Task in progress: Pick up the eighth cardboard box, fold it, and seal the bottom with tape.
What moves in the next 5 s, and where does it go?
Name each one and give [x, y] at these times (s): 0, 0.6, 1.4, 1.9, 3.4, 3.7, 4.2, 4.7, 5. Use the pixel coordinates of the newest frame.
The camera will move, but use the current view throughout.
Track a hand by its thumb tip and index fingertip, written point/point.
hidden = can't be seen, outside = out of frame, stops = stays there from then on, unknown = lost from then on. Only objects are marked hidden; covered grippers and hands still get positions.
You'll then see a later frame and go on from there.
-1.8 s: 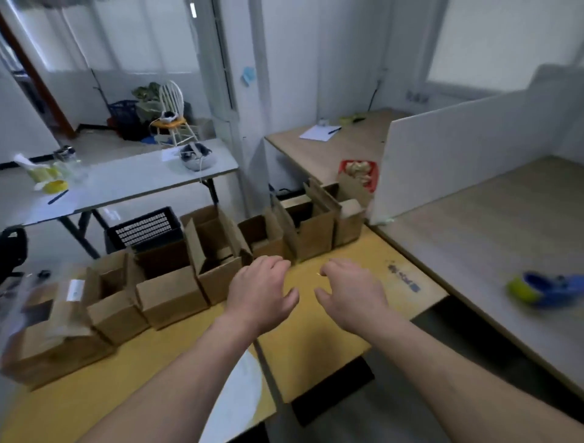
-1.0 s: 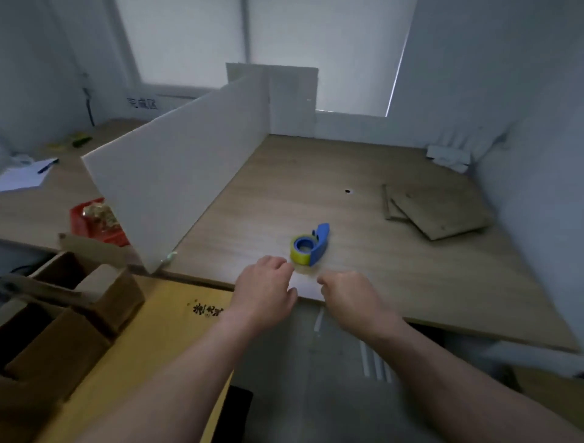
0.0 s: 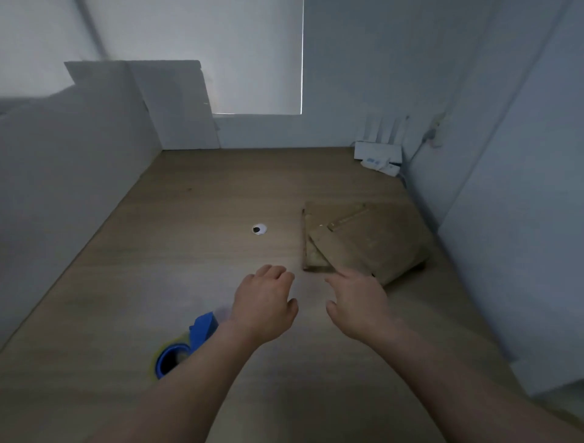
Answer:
small brown cardboard box: [370, 241] [370, 241] [372, 242] [386, 249] [360, 306] [368, 329] [357, 300] [358, 316] [362, 322]
left hand: [295, 296]/[290, 279] [323, 276]/[320, 270] [371, 283]/[358, 260] [342, 272]/[346, 266] [336, 273]/[315, 292] [340, 313]/[333, 308] [311, 283]/[322, 279] [337, 273]/[322, 274] [329, 289]/[337, 290]
right hand: [329, 297]/[327, 281] [362, 276]/[376, 271] [380, 271]/[403, 256] [367, 261]/[399, 244] [394, 263]/[399, 237] [399, 310]/[396, 302] [403, 298]/[409, 296] [402, 310]/[400, 302] [396, 293]/[409, 294]

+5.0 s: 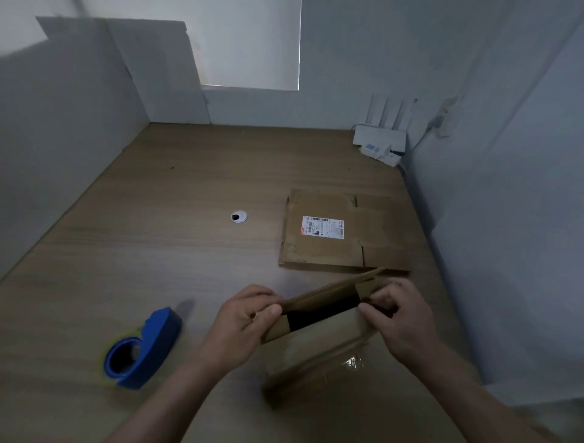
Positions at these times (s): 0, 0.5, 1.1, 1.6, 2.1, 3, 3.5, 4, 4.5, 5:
small brown cardboard box: [319, 338] [298, 344] [297, 340] [264, 322] [231, 327] [248, 326] [275, 335] [279, 339] [271, 336] [271, 336]
blue tape dispenser with tape roll: [143, 349] [143, 349] [143, 349] [143, 349] [143, 349] [150, 316] [238, 275] [246, 293] [248, 292] [256, 284]
left hand: [280, 304]/[290, 304] [252, 320]/[264, 316] [252, 301]/[260, 303] [234, 286]/[240, 284] [229, 292]/[237, 291] [157, 332]/[145, 315] [231, 315]/[237, 285] [243, 325]/[238, 309] [239, 336]/[239, 314] [252, 307]/[254, 294]
right hand: [362, 309]/[374, 313] [335, 315]/[339, 290] [340, 304]/[340, 280] [320, 277]/[317, 283] [278, 318]/[282, 289] [277, 321]/[283, 292] [275, 325]/[282, 285] [315, 310]/[309, 267] [299, 297]/[292, 294] [302, 295]/[305, 302]

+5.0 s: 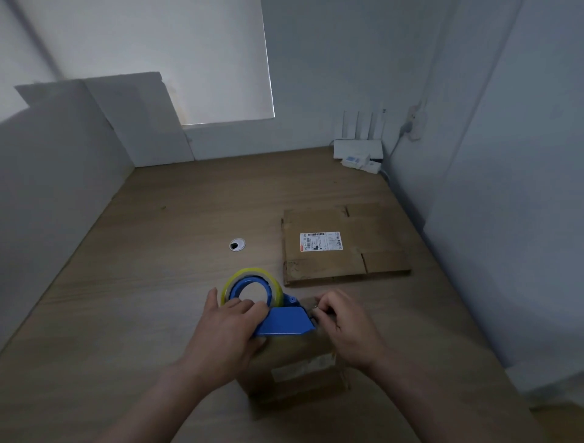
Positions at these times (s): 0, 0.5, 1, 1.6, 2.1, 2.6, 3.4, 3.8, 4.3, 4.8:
small brown cardboard box: [294, 361] [294, 361] [294, 361] [297, 350] [295, 350] [294, 347] [289, 347] stops
blue tape dispenser with tape roll: [267, 308] [216, 323] [246, 310] [259, 309] [260, 310] [260, 311] [256, 306] [258, 303] [257, 306] [255, 311]
left hand: [269, 331]/[269, 317] [197, 334]/[194, 320] [268, 296]/[247, 298] [282, 299]/[262, 297] [282, 300]/[263, 298] [281, 300]/[264, 296] [277, 294]/[257, 296] [278, 291]/[260, 291] [278, 293]/[259, 293] [273, 295]/[255, 301]
right hand: [315, 310]/[319, 316] [326, 299]/[330, 310] [349, 295]/[335, 286] [354, 313]/[349, 321] [345, 316]/[354, 311] [314, 350]/[336, 268] [322, 346]/[318, 291] [313, 342]/[326, 280] [316, 342]/[325, 282] [321, 352]/[328, 280]

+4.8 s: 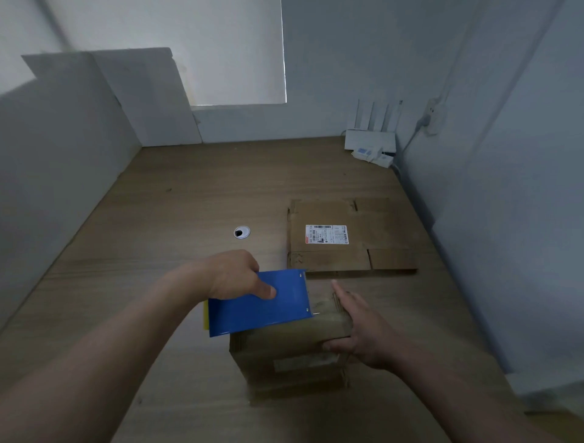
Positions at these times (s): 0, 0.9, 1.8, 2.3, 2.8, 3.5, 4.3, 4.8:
small brown cardboard box: [292, 345] [286, 338] [285, 337] [288, 332] [260, 329] [279, 361] [282, 385] [289, 378]
blue tape dispenser with tape roll: [258, 302] [149, 327] [177, 318] [169, 311] [174, 311] [159, 320] [200, 292] [212, 289]
left hand: [278, 288]/[259, 293] [164, 316]/[150, 322] [194, 309]/[172, 308] [177, 298]/[157, 306] [173, 301]/[156, 316] [157, 310]/[140, 325] [194, 289]/[183, 288] [207, 288]/[195, 287]
right hand: [322, 347]/[334, 276] [320, 345]/[326, 279] [322, 350]/[323, 286] [318, 354]/[333, 289] [265, 330]/[266, 267] [232, 318]/[236, 297] [249, 318]/[282, 324] [261, 301]/[283, 308]

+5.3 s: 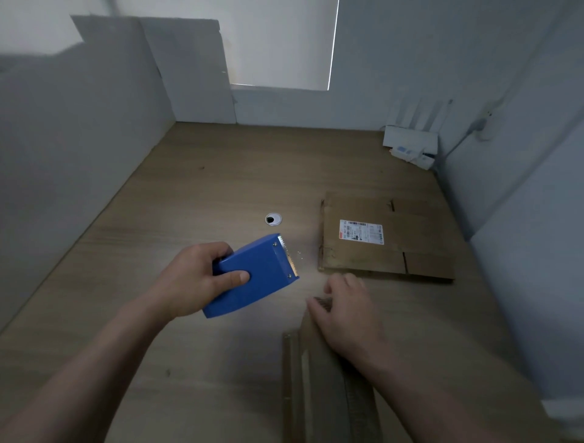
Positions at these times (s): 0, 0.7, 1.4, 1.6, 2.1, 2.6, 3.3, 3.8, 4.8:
small brown cardboard box: [330, 375] [310, 370] [305, 355] [305, 374] [318, 374] [329, 363] [327, 346] [324, 329] [324, 329]
blue tape dispenser with tape roll: [251, 276] [244, 293] [245, 293] [248, 289] [265, 281] [281, 275] [270, 265] [265, 260] [291, 259]
left hand: [245, 274]/[234, 274] [239, 290]/[227, 290] [241, 288]/[231, 288] [243, 284]/[235, 283] [262, 276]/[249, 276] [279, 272]/[265, 270] [271, 261]/[256, 261] [263, 255]/[254, 255] [290, 253]/[275, 253]
right hand: [310, 296]/[326, 298] [307, 386]/[307, 334] [298, 427]/[302, 336] [308, 428]/[300, 381] [331, 319]/[324, 317] [331, 271]/[329, 282] [310, 297]/[326, 289] [316, 259]/[316, 245] [334, 258]/[339, 275]

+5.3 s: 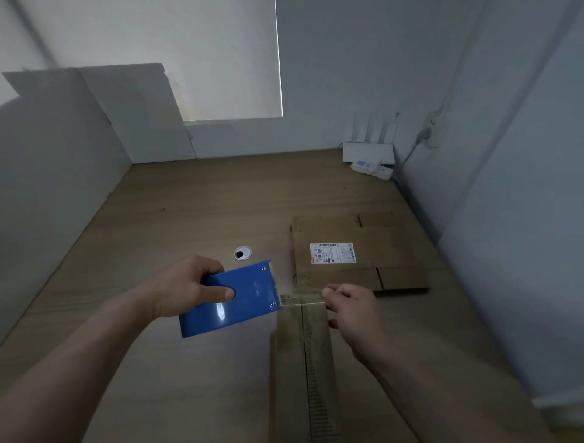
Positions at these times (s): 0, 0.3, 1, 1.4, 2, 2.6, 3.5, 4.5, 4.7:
small brown cardboard box: [306, 370] [306, 370] [310, 375] [305, 385] [303, 394] [301, 395] [296, 393] [296, 405] [294, 408]
blue tape dispenser with tape roll: [230, 299] [233, 297] [239, 304] [218, 328] [209, 341] [201, 344] [175, 370] [170, 360] [170, 360]
left hand: [232, 291]/[223, 293] [235, 290]/[225, 292] [239, 295]/[229, 298] [224, 318]/[210, 321] [209, 334]/[198, 341] [205, 334]/[193, 338] [180, 355]/[160, 366] [171, 347]/[155, 360] [172, 346]/[154, 361]
right hand: [323, 289]/[320, 301] [322, 289]/[323, 309] [296, 322]/[300, 289] [278, 352]/[294, 300] [269, 350]/[287, 302] [266, 353]/[284, 302] [241, 359]/[241, 317] [255, 337]/[279, 330] [252, 334]/[280, 330]

